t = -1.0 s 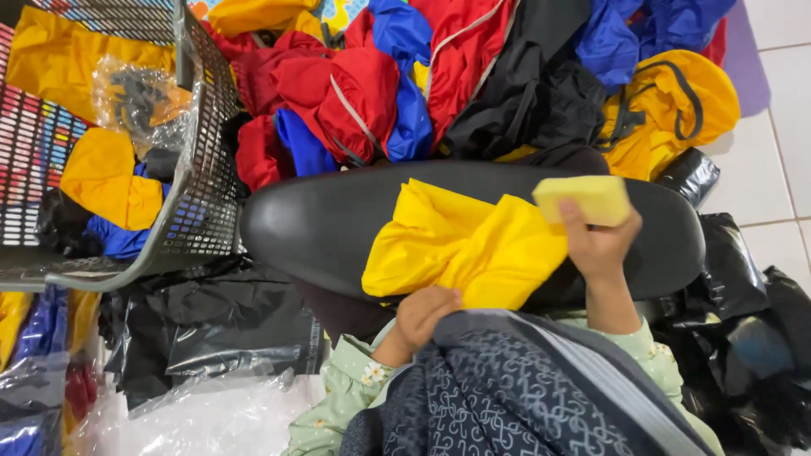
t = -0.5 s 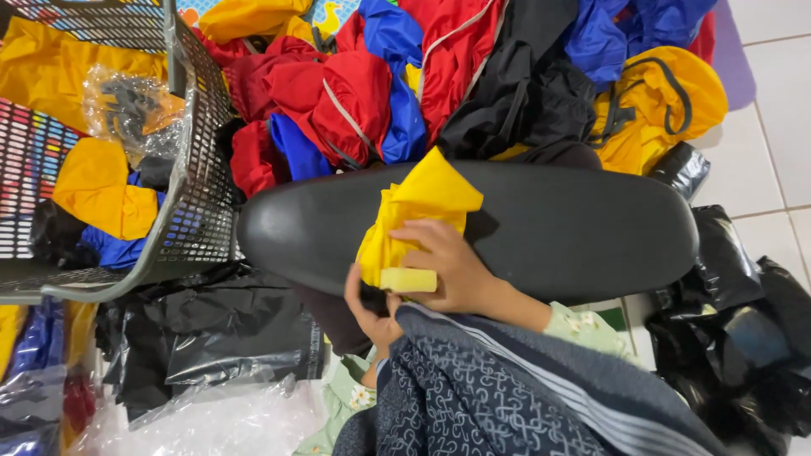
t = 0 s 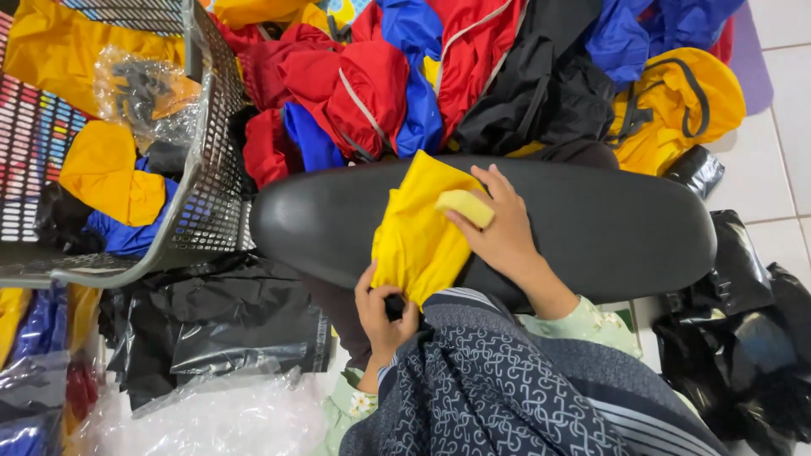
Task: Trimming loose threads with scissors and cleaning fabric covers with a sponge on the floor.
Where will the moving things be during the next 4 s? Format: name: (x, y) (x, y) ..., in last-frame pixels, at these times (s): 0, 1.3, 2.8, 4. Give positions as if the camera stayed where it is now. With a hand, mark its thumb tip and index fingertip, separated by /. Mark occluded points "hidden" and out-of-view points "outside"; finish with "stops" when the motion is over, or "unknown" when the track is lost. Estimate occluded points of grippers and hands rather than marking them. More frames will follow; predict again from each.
yellow fabric cover: (421, 231) (421, 208) (474, 205) (477, 224)
yellow sponge: (465, 208) (538, 217) (444, 242) hidden
left hand: (404, 292)/(401, 294) (444, 293)/(422, 287) (491, 284)/(495, 277) (491, 249)/(475, 226)
right hand: (444, 222)/(457, 195) (550, 215)/(558, 241) (450, 241)/(454, 221) (489, 269)/(493, 249)

